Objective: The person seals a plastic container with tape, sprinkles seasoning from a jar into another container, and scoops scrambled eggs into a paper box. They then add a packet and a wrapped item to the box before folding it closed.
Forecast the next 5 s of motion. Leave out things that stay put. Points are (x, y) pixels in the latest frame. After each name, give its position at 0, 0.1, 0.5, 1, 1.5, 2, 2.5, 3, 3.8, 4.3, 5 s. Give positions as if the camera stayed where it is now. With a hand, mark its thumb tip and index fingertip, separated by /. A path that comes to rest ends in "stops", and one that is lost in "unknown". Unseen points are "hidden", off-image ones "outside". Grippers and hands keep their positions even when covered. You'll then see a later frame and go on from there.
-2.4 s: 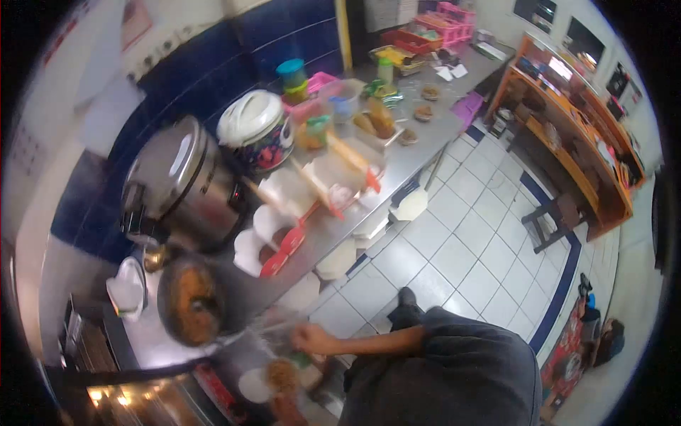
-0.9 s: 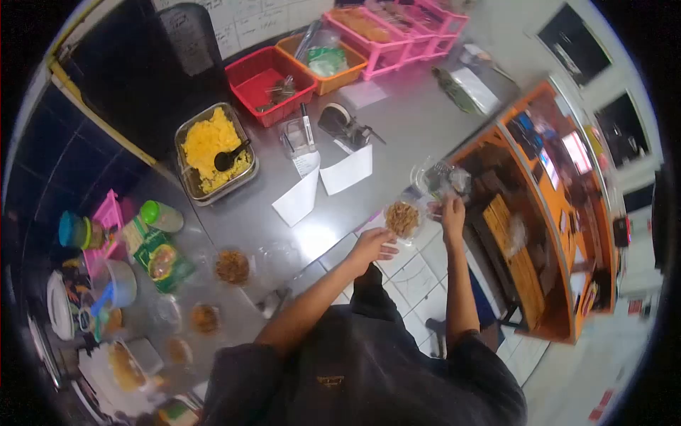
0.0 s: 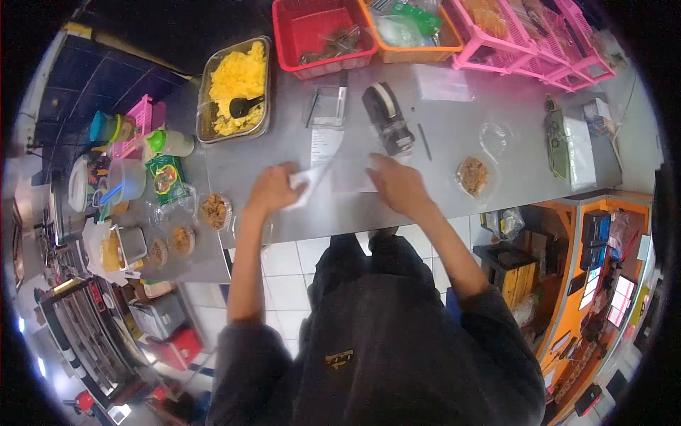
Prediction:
clear clamshell container of brown food: (217, 211) (217, 211) (217, 211) (217, 211) (217, 211) (221, 211) (247, 203) (262, 211) (271, 207) (277, 210) (371, 202)
long printed receipt: (318, 170) (324, 164) (326, 158) (327, 167) (324, 176) stops
white paper slip: (355, 174) (363, 176) (386, 184) (399, 165) (354, 173) stops
left hand: (302, 186)/(295, 170) (316, 204)/(310, 192) (341, 203)/(339, 192) (347, 203)/(341, 181) (259, 228)/(256, 217) (204, 231)/(199, 226) (221, 216)/(220, 209) (237, 217)/(238, 214) (241, 195)/(244, 196) (245, 201)/(246, 205) (360, 199)/(355, 178)
right hand: (371, 170)/(375, 157) (380, 172)/(385, 161) (403, 185)/(407, 189) (390, 189)/(393, 179) (309, 207)/(310, 197) (261, 219)/(270, 217) (286, 166)/(288, 167) (242, 202)/(243, 187) (264, 211)/(274, 184) (274, 215)/(286, 204) (389, 176)/(398, 164)

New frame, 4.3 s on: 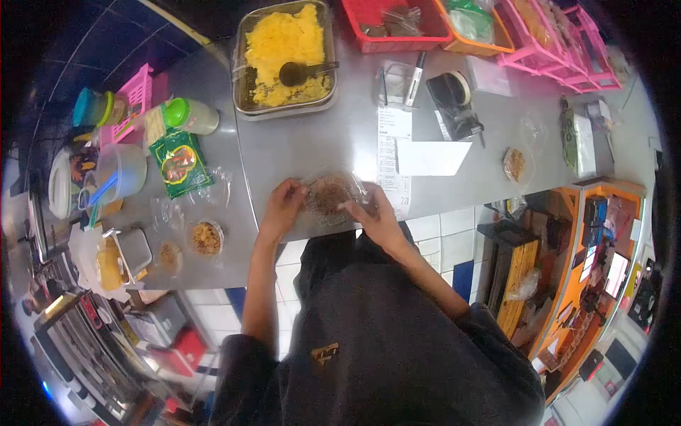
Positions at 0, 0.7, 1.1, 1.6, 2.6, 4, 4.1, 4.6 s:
clear clamshell container of brown food: (332, 196) (456, 188) (479, 169) (476, 164) (481, 162) (481, 174) (478, 174) (474, 167)
left hand: (304, 186)/(303, 192) (457, 185)/(442, 163) (482, 160)/(464, 148) (481, 156)/(464, 147) (483, 156)/(468, 146) (488, 168)/(471, 155) (483, 162)/(467, 153) (483, 157)/(466, 138)
right hand: (348, 202)/(357, 189) (482, 164)/(480, 153) (473, 118)/(472, 123) (502, 187)/(498, 187) (513, 171)/(511, 174) (483, 129)/(477, 143) (483, 132)/(477, 144) (485, 132)/(478, 135)

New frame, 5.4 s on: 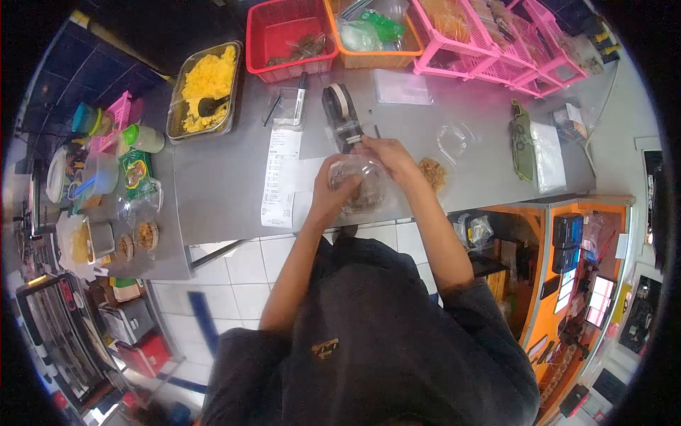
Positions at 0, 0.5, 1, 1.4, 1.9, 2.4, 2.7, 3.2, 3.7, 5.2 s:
clear clamshell container of brown food: (359, 183) (363, 214) (362, 212) (360, 211) (356, 201) (342, 153) (335, 154) (327, 143) (329, 142) (325, 159)
left hand: (358, 176)/(348, 156) (363, 206)/(353, 185) (361, 206)/(352, 185) (360, 202)/(350, 179) (350, 191)/(344, 163) (330, 143)/(312, 124) (317, 144)/(301, 127) (303, 132)/(299, 121) (304, 132)/(297, 121) (301, 149)/(288, 135)
right hand: (362, 134)/(358, 144) (358, 138)/(356, 147) (353, 145)/(356, 149) (354, 149)/(359, 151) (360, 189)/(351, 194) (369, 194)/(365, 191) (363, 195)/(363, 187) (361, 189)/(377, 171) (367, 181)/(382, 169) (371, 165)/(364, 164)

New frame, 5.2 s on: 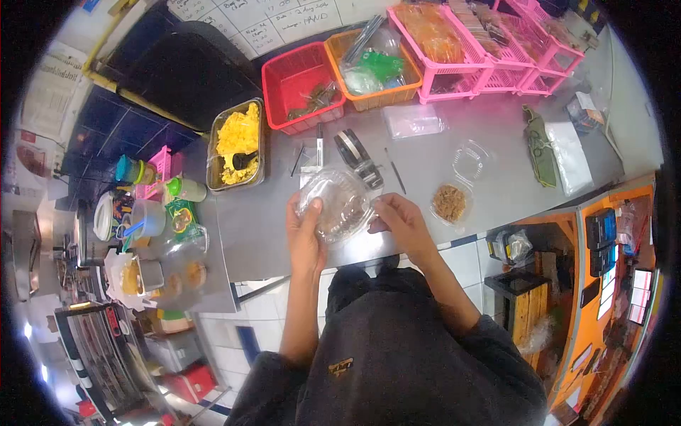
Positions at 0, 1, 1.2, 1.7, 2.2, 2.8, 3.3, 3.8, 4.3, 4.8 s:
clear clamshell container of brown food: (336, 204) (310, 216) (305, 221) (303, 213) (295, 210) (282, 195) (262, 184) (259, 180) (270, 177) (283, 173)
left hand: (314, 199)/(305, 187) (309, 242)/(307, 239) (315, 239)/(300, 219) (307, 222)/(295, 204) (303, 214)/(289, 201) (284, 203)/(279, 187) (272, 192)/(260, 172) (269, 193)/(254, 169) (262, 192)/(275, 163) (263, 188)/(288, 156)
right hand: (375, 205)/(371, 205) (347, 220)/(345, 222) (342, 222)/(339, 224) (352, 204)/(355, 200) (365, 171)/(367, 173) (376, 180)/(380, 180) (320, 223)/(325, 219) (315, 208)/(320, 204) (314, 204)/(317, 198) (317, 198)/(328, 194)

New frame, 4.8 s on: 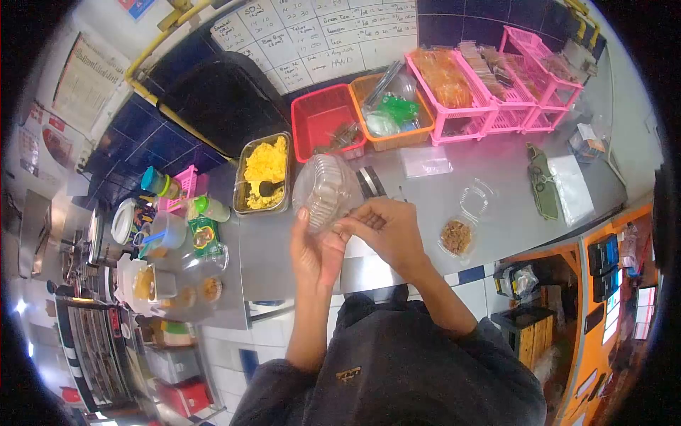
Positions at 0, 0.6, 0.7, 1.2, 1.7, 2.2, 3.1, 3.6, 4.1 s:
clear clamshell container of brown food: (327, 193) (340, 192) (338, 190) (362, 201) (477, 224) (522, 214) stops
clear clamshell container of brown food: (211, 289) (211, 289) (211, 289) (211, 289) (211, 289) (211, 289) (229, 280) (266, 265) (269, 265)
left hand: (300, 208)/(320, 186) (323, 210)/(331, 186) (327, 211)/(323, 185) (374, 223)/(331, 204) (475, 246)/(456, 203) (237, 282)/(226, 278) (234, 294)/(235, 296) (240, 281)/(249, 280) (255, 278)/(258, 277)
right hand: (343, 220)/(352, 218) (378, 217)/(383, 210) (380, 223)/(382, 216) (392, 232)/(391, 232) (503, 228)/(499, 221) (537, 219)/(535, 218) (221, 244)/(227, 231) (281, 263)/(276, 256) (281, 263)/(284, 256)

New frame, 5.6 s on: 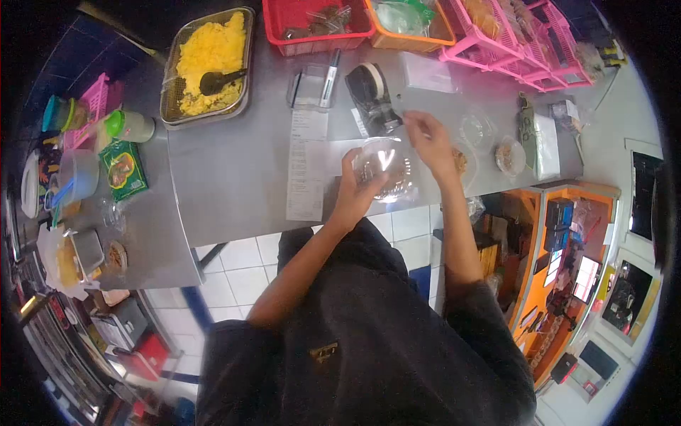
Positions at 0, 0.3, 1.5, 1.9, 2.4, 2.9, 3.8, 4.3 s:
clear clamshell container of brown food: (384, 168) (397, 165) (396, 163) (397, 164) (396, 164) (397, 165) (396, 205) (394, 211)
left hand: (383, 174)/(361, 147) (394, 162)/(373, 145) (393, 156)/(380, 146) (393, 155)/(381, 145) (393, 159)/(378, 147) (385, 142)/(373, 137) (395, 193)/(382, 175) (394, 202)/(380, 183)
right hand: (407, 119)/(407, 115) (384, 116)/(385, 117) (399, 181)/(400, 171) (405, 160)/(405, 152) (398, 117)/(383, 129) (393, 131)/(380, 133) (387, 125)/(377, 134) (386, 133)/(379, 138)

